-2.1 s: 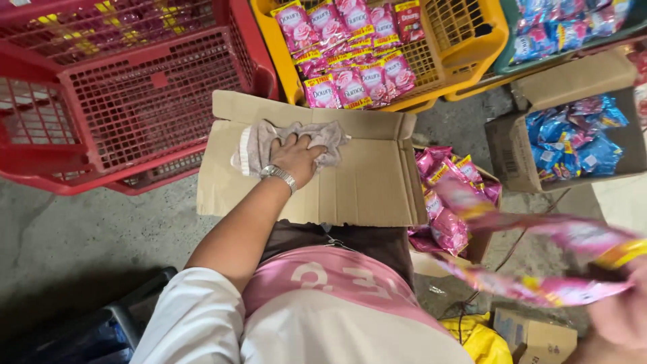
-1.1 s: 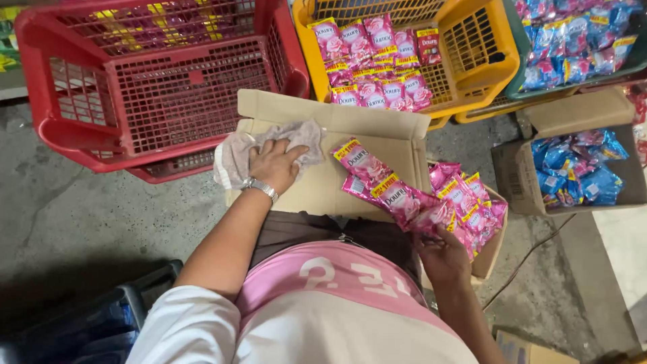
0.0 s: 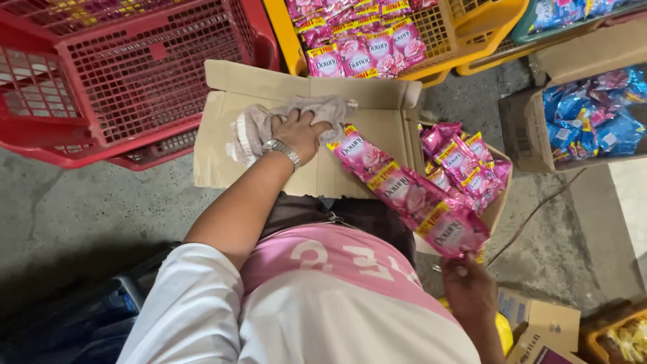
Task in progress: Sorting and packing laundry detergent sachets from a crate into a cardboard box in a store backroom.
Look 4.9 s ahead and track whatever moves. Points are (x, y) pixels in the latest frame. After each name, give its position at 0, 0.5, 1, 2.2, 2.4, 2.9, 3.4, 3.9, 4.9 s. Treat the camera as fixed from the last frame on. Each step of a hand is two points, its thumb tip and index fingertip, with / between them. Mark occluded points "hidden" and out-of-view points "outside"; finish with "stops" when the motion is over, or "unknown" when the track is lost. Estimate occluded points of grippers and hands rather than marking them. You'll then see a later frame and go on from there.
beige wiping cloth: (291, 123) (304, 140) (222, 166) stops
pink Downy sachet strip: (406, 192) (495, 167) (375, 167) (372, 215) (378, 201) (374, 177) (332, 141) (321, 150) (367, 181)
left hand: (317, 140)/(328, 128) (352, 142)/(367, 115) (337, 175)/(355, 149) (334, 214)/(318, 218) (340, 205)/(327, 159) (350, 168)/(351, 147) (301, 124)/(309, 107) (296, 142)/(293, 137) (297, 229)/(290, 213)
right hand: (472, 257)/(469, 247) (523, 198)/(543, 173) (384, 200)/(388, 160) (452, 180)/(462, 192) (477, 175)/(481, 172) (446, 154)/(455, 165) (413, 163)/(406, 173) (380, 167)/(361, 194) (397, 143)/(388, 114)

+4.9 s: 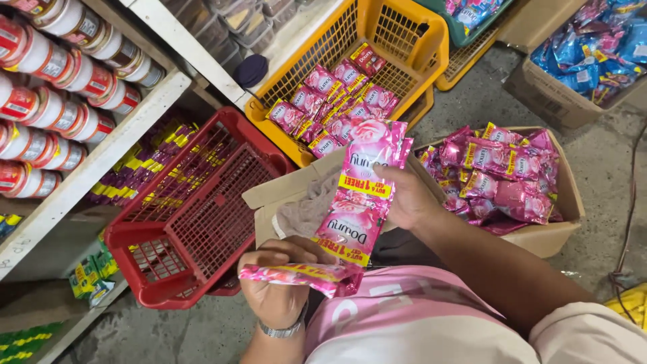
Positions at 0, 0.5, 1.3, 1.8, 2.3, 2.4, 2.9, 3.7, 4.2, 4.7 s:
pink Downy sachet strip: (352, 217) (326, 224) (362, 246) (375, 227) (367, 254) (367, 257) (361, 250) (368, 220) (376, 254) (370, 262)
left hand: (289, 268)/(284, 260) (280, 204)/(278, 197) (329, 227)/(335, 218) (354, 236)/(340, 198) (346, 241)/(349, 219) (342, 241)/(350, 222) (349, 240)/(351, 219) (375, 245)/(347, 209) (342, 237)/(343, 203) (340, 245)/(354, 219)
right hand: (378, 178)/(364, 160) (371, 252)/(339, 242) (360, 217)/(352, 222) (391, 211)/(383, 192) (376, 224)/(355, 215) (375, 223)/(357, 222) (350, 255)/(349, 217) (366, 226)/(368, 209) (399, 240)/(377, 241) (390, 259)/(369, 249)

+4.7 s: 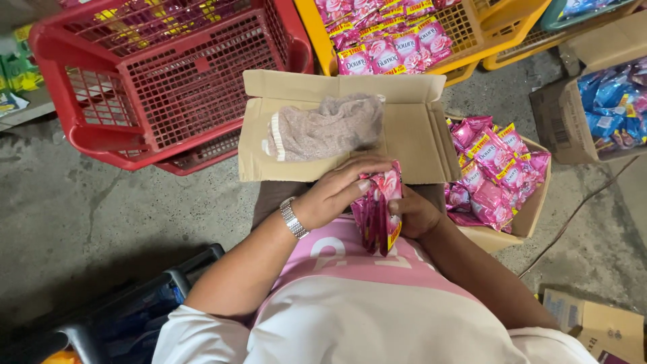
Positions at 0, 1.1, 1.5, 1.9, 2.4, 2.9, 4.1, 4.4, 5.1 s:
beige wiping cloth: (323, 128) (323, 128) (316, 125) (313, 124) (317, 124) (312, 124) (317, 129) (318, 131) (311, 134)
pink Downy sachet strip: (379, 207) (393, 156) (476, 105) (504, 40) (468, 37) (452, 44) (447, 25) stops
pink Downy sachet strip: (485, 197) (485, 197) (485, 197) (485, 197) (485, 197) (485, 197) (485, 197) (485, 197) (479, 209)
left hand: (367, 181)/(389, 158) (369, 128)/(381, 105) (363, 133)/(367, 123) (362, 122)/(369, 110) (362, 121)/(369, 110) (358, 122)/(366, 110) (361, 127)/(368, 114) (357, 130)/(366, 119) (351, 129)/(359, 121)
right hand: (393, 210)/(371, 194) (394, 163)/(395, 150) (486, 110)/(478, 109) (505, 42)/(504, 35) (464, 38)/(481, 18) (460, 33)/(457, 32) (440, 56)/(439, 34) (493, 85)/(494, 80) (479, 218)/(485, 221)

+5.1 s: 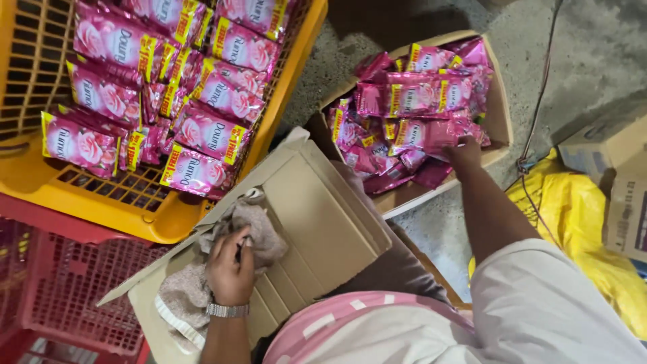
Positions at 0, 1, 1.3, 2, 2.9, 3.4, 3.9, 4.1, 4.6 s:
beige wiping cloth: (217, 268) (208, 262) (203, 290) (194, 319) (221, 356) (250, 260) (234, 255) (266, 268) (181, 270)
pink Downy sachet strip: (437, 134) (497, 227) outside (269, 226) (321, 250) (346, 268) (338, 262) (350, 274) (313, 255)
left hand: (247, 244)/(246, 229) (256, 262)/(254, 236) (247, 284)/(247, 261) (238, 301)/(237, 285) (226, 356)/(220, 347) (284, 268)/(297, 249) (287, 268)/(291, 251) (298, 268)/(307, 255) (207, 269)/(204, 250)
right hand: (443, 150)/(450, 146) (496, 243)/(503, 190) (445, 363)/(425, 344) (316, 204)/(307, 173) (366, 256)/(357, 220) (362, 265)/(360, 229) (358, 257)/(353, 232) (360, 268)/(358, 241) (360, 250)/(356, 222)

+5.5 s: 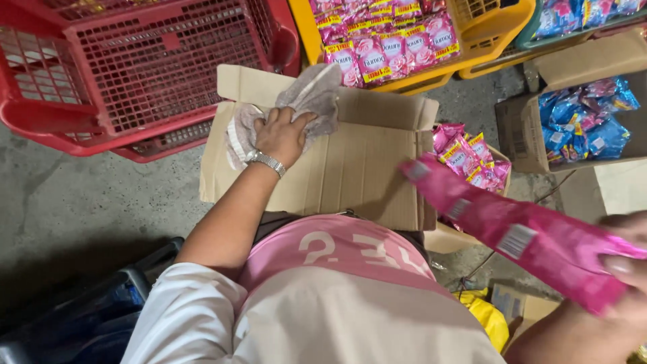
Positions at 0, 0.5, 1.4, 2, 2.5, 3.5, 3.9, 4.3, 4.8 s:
beige wiping cloth: (286, 114) (281, 115) (315, 130) (320, 127) (331, 133) (299, 119) (297, 119) (290, 122) (290, 122)
pink Downy sachet strip: (516, 235) (345, 151) (376, 187) (391, 198) (404, 201) (388, 192) (469, 202) (428, 158) (412, 144)
left hand: (303, 134)/(312, 117) (300, 133)/(310, 119) (326, 154)/(343, 143) (338, 147)/(353, 129) (339, 153)/(357, 153) (308, 144)/(320, 129) (311, 148)/(323, 133) (348, 162)/(366, 143) (363, 171)/(383, 153)
right hand: (567, 282)/(589, 253) (381, 163)/(385, 151) (414, 167)/(416, 150) (440, 217)/(449, 205) (443, 222)/(453, 207) (429, 224)/(428, 211) (493, 205)/(493, 202) (467, 146)/(475, 133) (428, 143)/(451, 121)

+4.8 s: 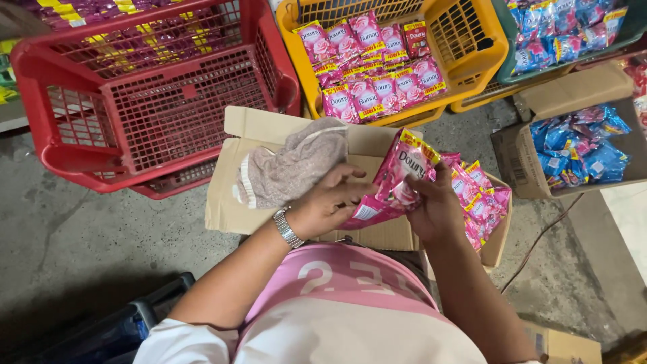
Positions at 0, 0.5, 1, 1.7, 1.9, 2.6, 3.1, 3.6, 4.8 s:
pink Downy sachet strip: (397, 180) (402, 168) (377, 168) (380, 178) (362, 195) (357, 199) (355, 193) (422, 116) (384, 101)
left hand: (356, 206)/(372, 188) (368, 208)/(383, 208) (350, 189)/(347, 183) (349, 187)/(347, 176) (346, 183)/(351, 165) (344, 192)/(344, 180) (346, 182)/(347, 174) (338, 186)/(344, 179) (335, 181)/(342, 173)
right hand: (412, 179)/(431, 159) (414, 168)/(423, 148) (372, 189)/(370, 170) (371, 189)/(378, 177) (373, 190)/(366, 183) (364, 189)/(355, 187) (352, 199)/(359, 189) (415, 115)/(421, 111) (384, 90)/(386, 84)

